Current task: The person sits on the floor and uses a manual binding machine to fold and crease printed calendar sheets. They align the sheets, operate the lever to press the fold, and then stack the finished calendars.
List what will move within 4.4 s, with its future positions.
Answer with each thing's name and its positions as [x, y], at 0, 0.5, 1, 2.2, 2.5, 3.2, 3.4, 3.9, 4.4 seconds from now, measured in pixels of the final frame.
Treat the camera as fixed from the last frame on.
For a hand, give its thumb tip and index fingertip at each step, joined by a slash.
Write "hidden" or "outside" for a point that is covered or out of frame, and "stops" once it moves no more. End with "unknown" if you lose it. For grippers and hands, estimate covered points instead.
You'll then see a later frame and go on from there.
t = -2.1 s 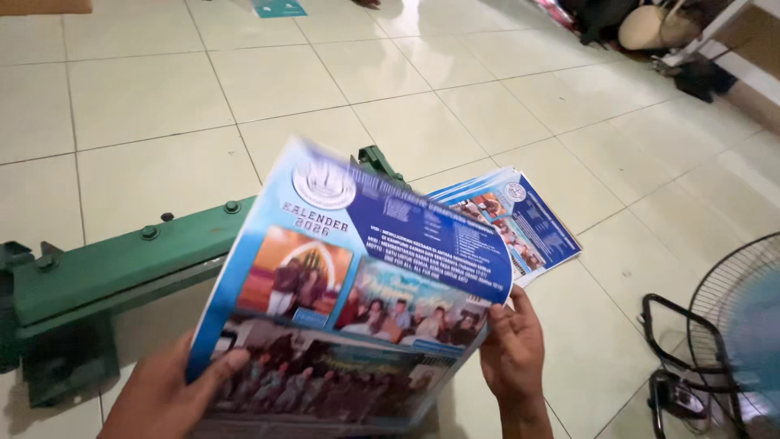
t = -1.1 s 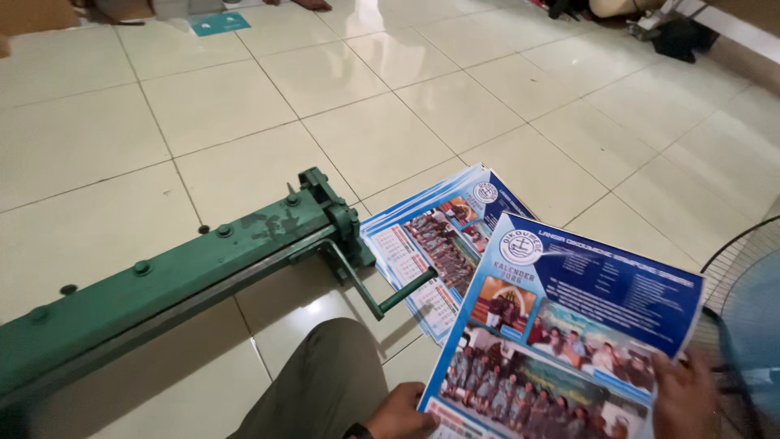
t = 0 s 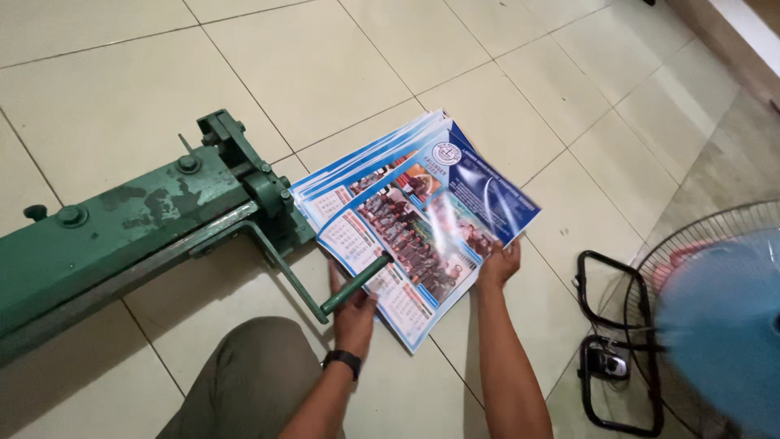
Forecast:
blue photo calendar: [420, 234] [407, 211] [404, 215] hidden hidden hidden hidden hidden hidden
left hand: [375, 298]/[327, 266] [386, 292]/[373, 277] [382, 296]/[373, 283] outside outside outside outside unknown
right hand: [495, 236]/[513, 230] [475, 222]/[485, 221] [473, 229]/[492, 231] outside outside outside outside unknown

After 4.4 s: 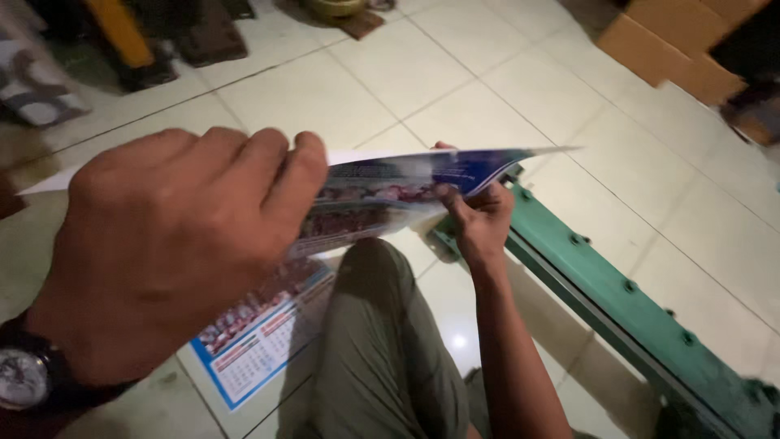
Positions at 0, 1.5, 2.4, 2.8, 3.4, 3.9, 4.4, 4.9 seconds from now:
blue photo calendar: [366, 195] [603, 291] [472, 248] [344, 271] [356, 266] [362, 266] [354, 268] [368, 271]
left hand: [277, 144]/[291, 150] [520, 258]/[514, 246] [380, 232]/[373, 209] [274, 277]/[269, 263] [289, 273]/[280, 255] [294, 271]/[283, 253] [284, 276]/[278, 262] [303, 272]/[282, 251]
right hand: [438, 184]/[437, 172] [652, 362]/[642, 374] [578, 311]/[620, 278] [460, 376]/[473, 351] [462, 392]/[468, 366] [462, 397]/[468, 372] outside/[382, 418] [505, 402]/[468, 378]

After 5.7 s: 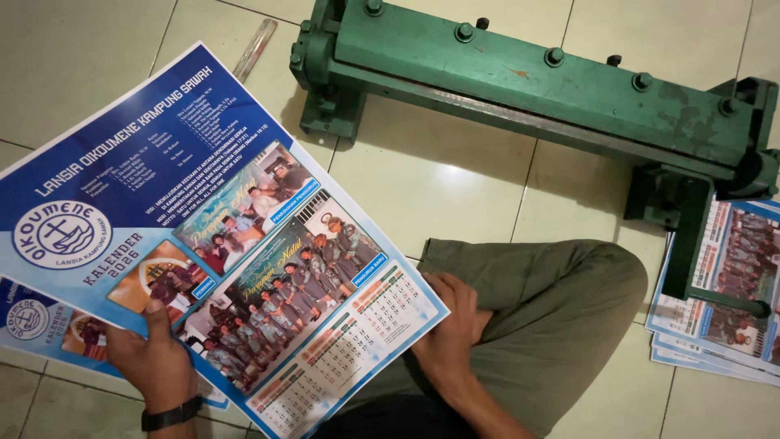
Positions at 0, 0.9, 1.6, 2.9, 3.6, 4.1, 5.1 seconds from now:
blue photo calendar: [225, 246] [218, 245] [219, 247] [218, 245] [224, 250] [225, 251] [232, 177]
left hand: [152, 297]/[134, 284] [151, 297]/[130, 284] [152, 297]/[132, 284] [153, 296]/[115, 285] [151, 298]/[134, 279] [152, 298]/[136, 283] [126, 235]/[83, 216]
right hand: [399, 307]/[423, 275] [377, 373]/[376, 360] [391, 355]/[360, 360] [376, 380]/[369, 379] [412, 299]/[414, 277] [427, 293]/[431, 296] [433, 197]/[437, 175]

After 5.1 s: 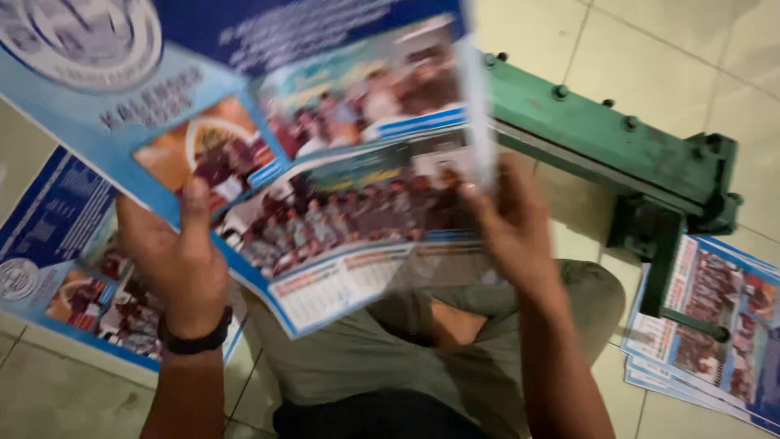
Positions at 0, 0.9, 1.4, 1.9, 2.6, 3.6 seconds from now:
blue photo calendar: [299, 140] [517, 103] [517, 146] [518, 141] [506, 153] [530, 120]
left hand: [196, 177]/[163, 154] [428, 137]/[426, 114] [421, 139]/[413, 128] [409, 142]/[400, 131] [402, 152]/[394, 141] [426, 123]/[416, 116]
right hand: [464, 185]/[468, 168] [578, 188]/[575, 191] [581, 206]/[580, 202] [584, 197]/[590, 191] [573, 196]/[570, 213] [597, 201]/[592, 199]

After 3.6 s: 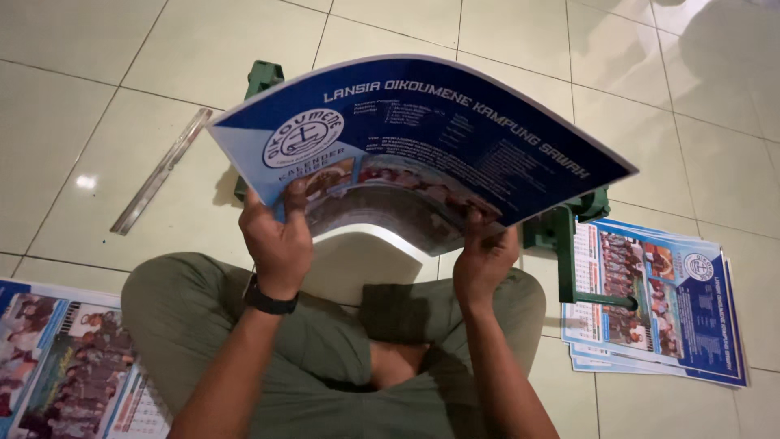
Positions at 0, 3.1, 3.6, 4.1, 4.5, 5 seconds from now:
blue photo calendar: [396, 159] hidden hidden [440, 309] [435, 320] [452, 323]
thin metal binding strip: hidden [222, 175] [211, 178] [172, 170] [274, 102] [426, 157]
left hand: [298, 180]/[291, 175] [196, 216]/[192, 213] [186, 202]/[184, 194] [154, 196]/[159, 202] [220, 160]/[220, 164] [373, 166]/[390, 152]

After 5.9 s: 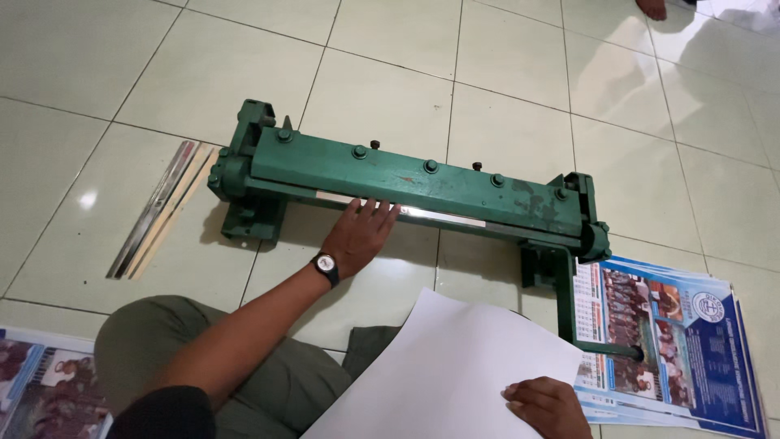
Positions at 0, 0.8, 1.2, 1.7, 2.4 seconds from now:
blue photo calendar: [445, 376] [418, 370] [421, 368] [486, 272] [412, 214]
left hand: [376, 224]/[398, 206] [381, 232]/[405, 210] [387, 231]/[416, 218] [318, 310]/[341, 249] [310, 234]/[303, 226]
right hand: [505, 415]/[506, 403] [507, 416]/[506, 398] [514, 402]/[506, 393] [573, 292]/[588, 303] [498, 270]/[487, 274]

